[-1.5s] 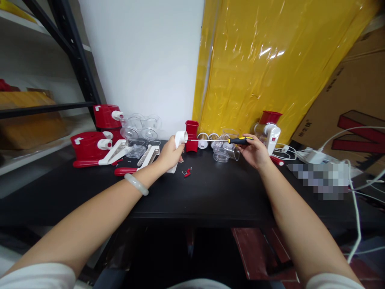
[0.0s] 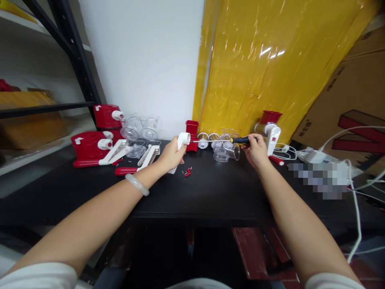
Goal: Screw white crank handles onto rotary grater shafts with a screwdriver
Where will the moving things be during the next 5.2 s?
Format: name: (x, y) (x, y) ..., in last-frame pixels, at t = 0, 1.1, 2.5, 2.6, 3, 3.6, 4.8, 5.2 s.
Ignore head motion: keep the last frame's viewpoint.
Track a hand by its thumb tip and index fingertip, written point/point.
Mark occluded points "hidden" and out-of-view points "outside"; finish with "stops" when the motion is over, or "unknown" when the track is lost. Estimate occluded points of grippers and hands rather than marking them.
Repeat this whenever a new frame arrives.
right hand: (248, 134)/(251, 137) (259, 130)/(251, 138) (245, 137)/(247, 139) (245, 135)/(246, 140) stops

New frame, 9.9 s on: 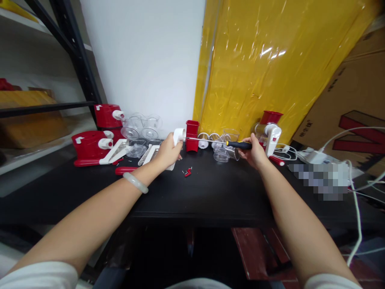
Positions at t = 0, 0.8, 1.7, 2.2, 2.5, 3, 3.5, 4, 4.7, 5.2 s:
white crank handle: (177, 139) (177, 139) (177, 138) (176, 138) (175, 137) (176, 137) (177, 138) (178, 139) (185, 150) (187, 152)
black and yellow screwdriver: (226, 143) (226, 142) (225, 144) (225, 142) (224, 145) (223, 144) (225, 143) (226, 144) (226, 154) (225, 155)
left hand: (181, 142)/(180, 140) (181, 142)/(180, 140) (181, 142)/(180, 139) (180, 141)/(180, 138) (180, 141)/(179, 138) (180, 141)/(179, 138) (181, 142)/(180, 139) (182, 144)/(181, 138) (185, 158)/(187, 151) (188, 160)/(190, 154)
right hand: (249, 133)/(245, 142) (256, 130)/(247, 141) (247, 135)/(243, 144) (242, 140)/(245, 139) (246, 134)/(240, 143) (237, 148)/(240, 142) (240, 148)/(242, 143) (242, 147)/(245, 143) (242, 152)/(243, 147) (241, 153)/(242, 148)

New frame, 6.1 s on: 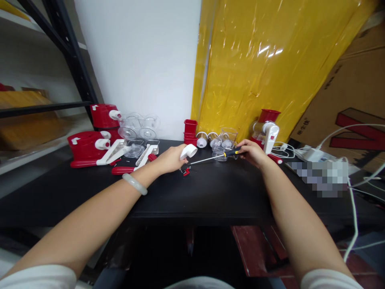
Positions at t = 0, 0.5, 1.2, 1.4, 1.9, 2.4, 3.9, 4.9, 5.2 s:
white crank handle: (186, 153) (187, 157) (178, 137) (180, 139) (174, 139) (175, 139) (176, 139) (180, 141) (181, 143)
black and yellow screwdriver: (223, 154) (224, 154) (231, 138) (228, 140) (223, 143) (224, 142) (225, 142) (226, 145) (227, 145)
left hand: (186, 161)/(189, 154) (188, 166)/(191, 157) (185, 140)/(183, 131) (188, 142)/(184, 132) (182, 142)/(173, 132) (182, 143)/(172, 132) (183, 144)/(174, 133) (180, 147)/(179, 135) (183, 149)/(180, 138)
right hand: (239, 152)/(240, 147) (239, 152)/(240, 146) (249, 144)/(252, 138) (245, 145)/(249, 139) (241, 147)/(247, 140) (242, 147)/(247, 140) (242, 147)/(249, 140) (244, 135)/(243, 143) (242, 135)/(245, 142)

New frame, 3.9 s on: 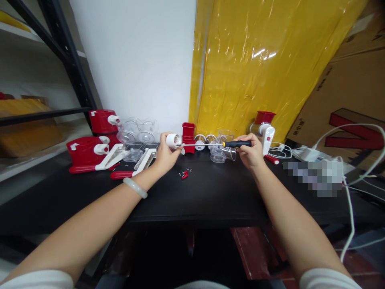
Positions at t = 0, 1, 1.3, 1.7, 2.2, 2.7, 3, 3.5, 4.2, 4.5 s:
left hand: (181, 148)/(172, 137) (178, 151)/(177, 138) (181, 152)/(178, 141) (180, 153)/(178, 142) (180, 152)/(178, 142) (178, 152)/(178, 137) (179, 154)/(182, 140) stops
right hand: (239, 148)/(245, 142) (240, 137)/(240, 145) (239, 137)/(242, 143) (241, 138)/(245, 137) (241, 141)/(247, 138) (245, 134)/(236, 143) (237, 138)/(236, 149) (238, 138)/(240, 141) (236, 137)/(232, 149) (232, 142)/(235, 152)

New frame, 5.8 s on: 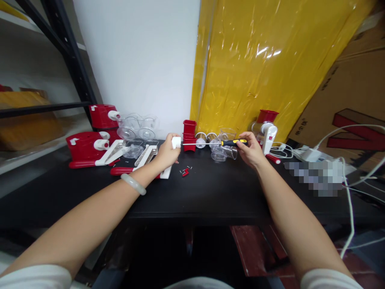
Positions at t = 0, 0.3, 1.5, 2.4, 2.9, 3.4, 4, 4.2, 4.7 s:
black and yellow screwdriver: (220, 143) (221, 144) (220, 143) (219, 147) (220, 146) (221, 143) (221, 145) (226, 144) (230, 146)
left hand: (179, 153)/(180, 139) (179, 152)/(180, 139) (178, 151)/(179, 138) (179, 152)/(180, 138) (179, 152)/(180, 138) (179, 152)/(180, 138) (179, 144)/(175, 129) (181, 146)/(174, 129) (183, 146)/(176, 135)
right hand: (236, 142)/(241, 137) (244, 133)/(241, 139) (237, 141)/(234, 140) (238, 134)/(232, 146) (235, 139)/(236, 148) (240, 141)/(243, 139) (238, 136)/(235, 146) (247, 135)/(243, 143) (252, 135)/(248, 143)

